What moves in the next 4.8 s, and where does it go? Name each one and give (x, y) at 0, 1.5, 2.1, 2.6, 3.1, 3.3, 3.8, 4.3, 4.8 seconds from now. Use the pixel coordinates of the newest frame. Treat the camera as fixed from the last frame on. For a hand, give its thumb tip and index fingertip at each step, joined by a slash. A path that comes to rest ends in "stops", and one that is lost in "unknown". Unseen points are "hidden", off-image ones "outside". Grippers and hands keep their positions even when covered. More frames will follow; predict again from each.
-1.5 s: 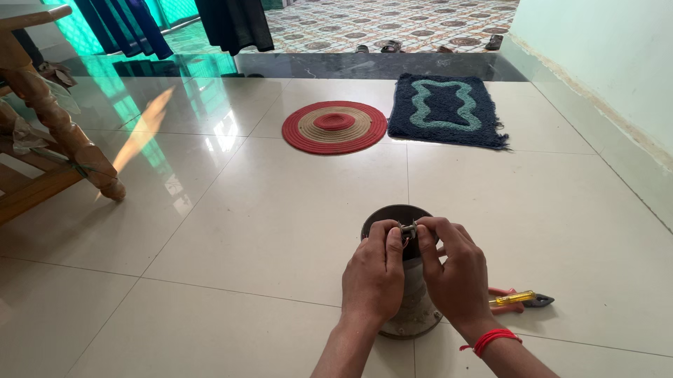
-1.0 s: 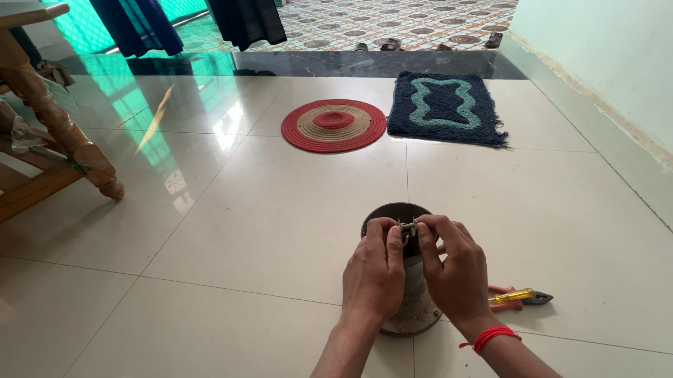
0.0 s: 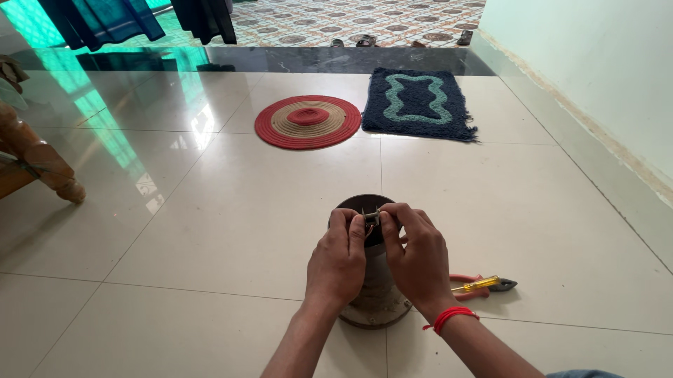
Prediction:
left hand: (356, 219)/(355, 225) (360, 216)/(362, 226) (361, 213)/(363, 224) (360, 223)/(362, 225) (362, 212)/(361, 225) (364, 215)/(365, 230) (361, 218)/(365, 244) (363, 215)/(363, 228) (364, 220)/(361, 218)

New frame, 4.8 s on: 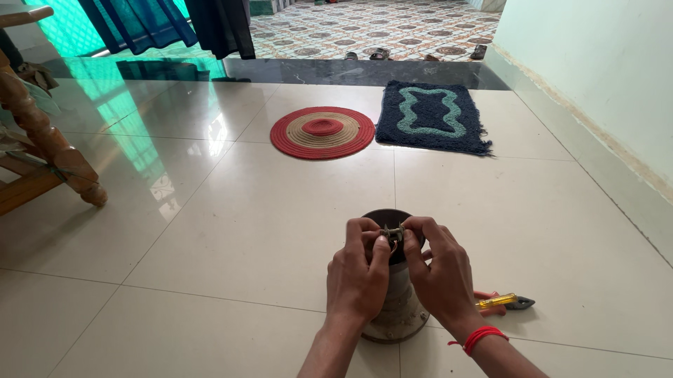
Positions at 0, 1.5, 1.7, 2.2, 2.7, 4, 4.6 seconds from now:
metal bolt: (392, 231) (398, 230) (396, 231) (398, 231) (407, 229) stops
left hand: (379, 232)/(375, 230) (381, 225)/(380, 240) (382, 233)/(381, 248) (381, 231)/(381, 244) (392, 256)/(376, 228) (367, 260)/(364, 258) (371, 268)/(373, 249)
right hand: (408, 231)/(405, 226) (412, 231)/(407, 218) (410, 231)/(403, 223) (413, 233)/(409, 225) (421, 232)/(417, 225) (423, 227)/(420, 233) (421, 228)/(416, 235)

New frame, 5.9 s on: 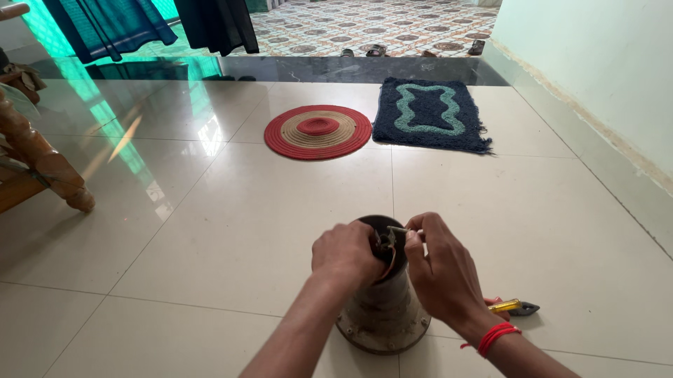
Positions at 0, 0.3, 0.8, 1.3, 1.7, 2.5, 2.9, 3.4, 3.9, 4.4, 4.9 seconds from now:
metal bolt: (401, 229) (404, 210) (403, 207) (400, 213) (401, 218) (400, 218) (400, 224) (404, 226) (405, 227) (398, 230) (393, 227)
left hand: (380, 268)/(370, 256) (372, 212)/(379, 207) (388, 207)/(395, 201) (385, 216)/(392, 212) (386, 216)/(393, 210) (383, 216)/(394, 213) (384, 218)/(391, 225) (391, 222)/(401, 216) (391, 223)/(400, 217) (389, 228)/(398, 221) (388, 229)/(396, 220)
right hand: (415, 234)/(413, 238) (425, 214)/(419, 218) (422, 207)/(410, 221) (417, 212)/(415, 224) (419, 222)/(419, 226) (413, 219)/(413, 234) (404, 232)/(414, 231) (419, 215)/(426, 260) (419, 208)/(419, 257) (408, 230)/(411, 253) (407, 224)/(405, 243)

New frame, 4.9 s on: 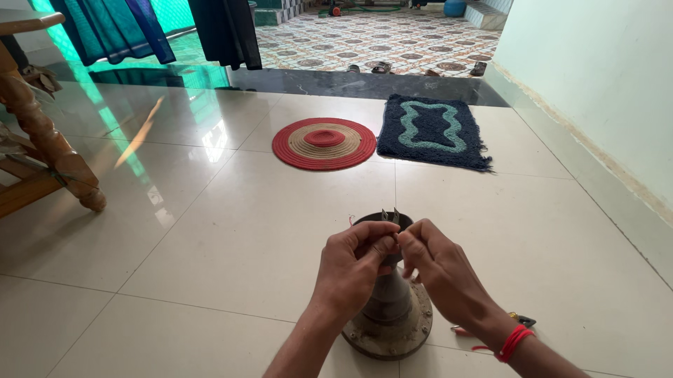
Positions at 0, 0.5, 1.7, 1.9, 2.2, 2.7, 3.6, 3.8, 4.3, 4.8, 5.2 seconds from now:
red-handled pliers: (520, 321) (520, 321) (520, 321) (520, 321) (520, 321) (520, 321) (520, 321) (520, 321) (476, 314) (476, 305) (468, 306)
yellow screwdriver: (512, 316) (512, 316) (512, 316) (512, 316) (512, 316) (512, 316) (512, 316) (512, 316) (453, 331) (485, 332) (512, 332)
metal bolt: (396, 237) (403, 243) hidden hidden hidden hidden (418, 232) stops
left hand: (392, 239)/(400, 231) (391, 244)/(399, 234) (391, 251)/(379, 218) (392, 251)/(393, 242) (386, 251)/(391, 245) (409, 259)/(399, 247) (389, 244)/(376, 234) (387, 245)/(375, 236) (388, 247)/(376, 239) (398, 254)/(382, 239) (399, 260)/(383, 246)
right hand: (410, 235)/(407, 254) (418, 231)/(414, 271) (404, 255)/(406, 245) (408, 255)/(412, 258) (411, 251)/(409, 253) (413, 251)/(411, 233) (456, 310)/(451, 283) (484, 349)/(461, 306) (461, 335)/(447, 321) (444, 333)/(469, 307) (462, 314)/(486, 318)

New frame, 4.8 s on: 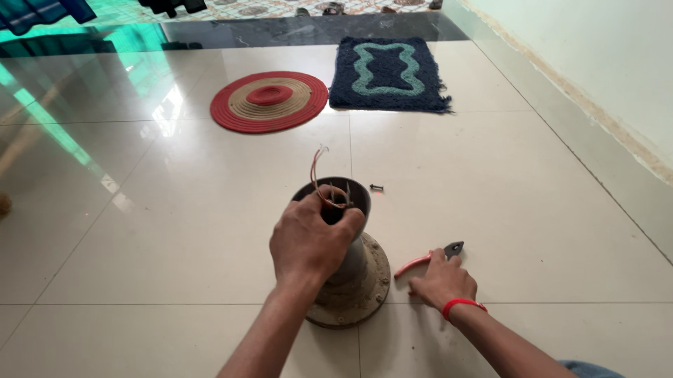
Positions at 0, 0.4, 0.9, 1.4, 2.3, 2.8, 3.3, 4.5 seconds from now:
red-handled pliers: (437, 256) (430, 258) (433, 263) (400, 198) (384, 208) (369, 219) (381, 214) (338, 241)
yellow screwdriver: (433, 287) (454, 287) (500, 288) stops
left hand: (353, 214)/(337, 200) (355, 221)/(340, 208) (357, 227)/(346, 211) (357, 219)/(346, 214) (354, 227)/(346, 216) (355, 226)/(345, 217) (357, 227)/(347, 214) (349, 227)/(342, 206)
right hand: (414, 283)/(438, 253) (431, 262)/(454, 262) (443, 281)/(457, 271) (425, 224)/(410, 217) (449, 203)/(427, 206) (449, 247)/(443, 250) (463, 227)/(444, 239) (432, 256)/(430, 265)

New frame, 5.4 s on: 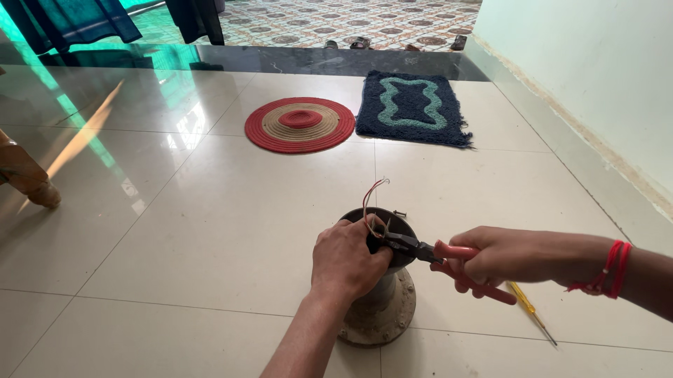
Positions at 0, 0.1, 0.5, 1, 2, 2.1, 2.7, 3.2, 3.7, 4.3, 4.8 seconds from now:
red-handled pliers: (428, 252) (432, 254) (434, 252) (433, 254) (436, 259) (436, 260) (433, 267) (428, 269) (429, 265) (438, 252) (447, 253)
right hand: (466, 275)/(459, 279) (463, 276)/(458, 278) (450, 275)/(467, 283) (449, 265)/(458, 274) (472, 279)/(448, 298) (469, 285)/(457, 299) (449, 299)/(448, 301) (443, 298)/(437, 305) (447, 292)/(450, 300) (445, 257)/(462, 261) (475, 277)/(456, 290)

